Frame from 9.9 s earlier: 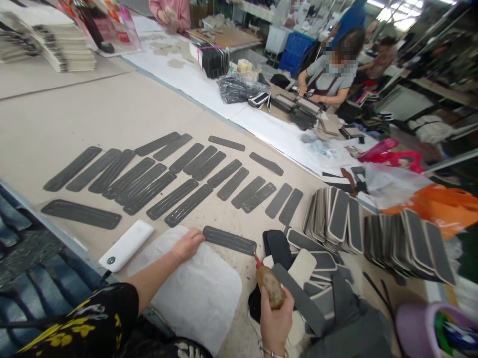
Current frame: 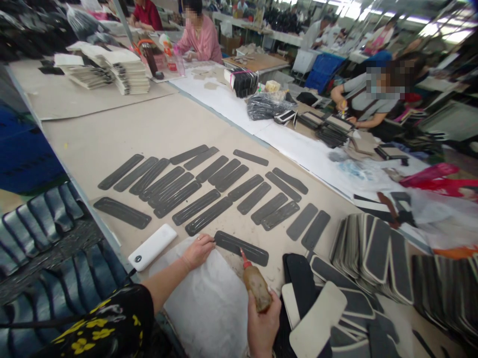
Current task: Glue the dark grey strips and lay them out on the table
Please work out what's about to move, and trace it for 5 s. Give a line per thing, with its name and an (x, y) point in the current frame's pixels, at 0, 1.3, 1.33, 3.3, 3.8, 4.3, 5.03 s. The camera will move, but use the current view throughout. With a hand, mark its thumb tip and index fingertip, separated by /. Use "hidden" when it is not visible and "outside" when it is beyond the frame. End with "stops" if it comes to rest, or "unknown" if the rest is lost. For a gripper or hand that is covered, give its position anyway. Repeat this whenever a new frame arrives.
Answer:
glue bottle with red nozzle: (255, 284) (281, 300) (281, 301) hidden hidden outside outside
dark grey strip: (241, 249) (241, 248) (241, 247) (242, 248) (249, 236) (247, 230) (248, 230)
left hand: (213, 247)/(218, 247) (215, 246)/(217, 247) (214, 246)/(217, 247) (215, 244)/(215, 246) (226, 227)/(225, 228) (223, 220)/(227, 222) (234, 279)/(240, 277)
right hand: (253, 295)/(268, 290) (279, 304)/(294, 306) (278, 306)/(293, 307) unknown

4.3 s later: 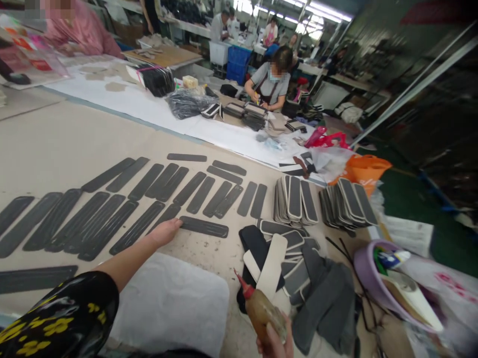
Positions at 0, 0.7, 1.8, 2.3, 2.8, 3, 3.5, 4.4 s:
glue bottle with red nozzle: (263, 314) (307, 327) hidden hidden outside stops
left hand: (173, 228)/(179, 228) (199, 275)/(205, 270) (200, 278)/(207, 272) (198, 285)/(206, 275) (200, 278)/(206, 272) stops
right hand: (270, 323)/(277, 310) (326, 355)/(306, 331) unknown

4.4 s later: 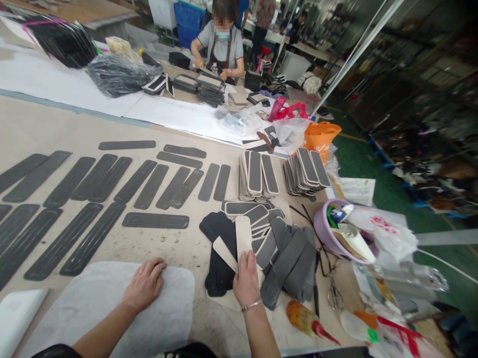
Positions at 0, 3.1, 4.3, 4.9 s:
dark grey strip: (93, 177) (72, 173) (163, 278) (172, 273)
beige rounded panel: (244, 245) (161, 274) (166, 272) (166, 272)
left hand: (159, 274)/(165, 267) (8, 176)/(18, 176) (112, 270)/(113, 274) (125, 268)/(129, 271)
right hand: (242, 275)/(244, 252) (178, 268)/(181, 255) (193, 284)/(200, 282) (199, 277)/(202, 279)

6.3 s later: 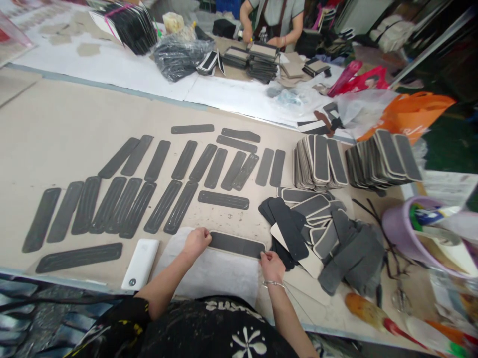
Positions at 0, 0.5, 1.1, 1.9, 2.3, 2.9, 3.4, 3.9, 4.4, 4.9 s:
left hand: (207, 236)/(208, 239) (204, 236)/(207, 236) (205, 235)/(207, 237) (206, 235)/(208, 237) (205, 236)/(207, 238) (205, 236)/(208, 238) (205, 236)/(208, 238) (205, 236)/(207, 238) (202, 236)/(208, 229) (227, 250)/(228, 231)
right hand: (263, 252)/(264, 254) (263, 252)/(264, 254) (263, 252)/(264, 254) (263, 252)/(264, 254) (263, 253)/(264, 254) (264, 254)/(265, 254) (263, 255)/(266, 251) (229, 260)/(233, 240) (243, 256)/(251, 239) (242, 257)/(251, 239)

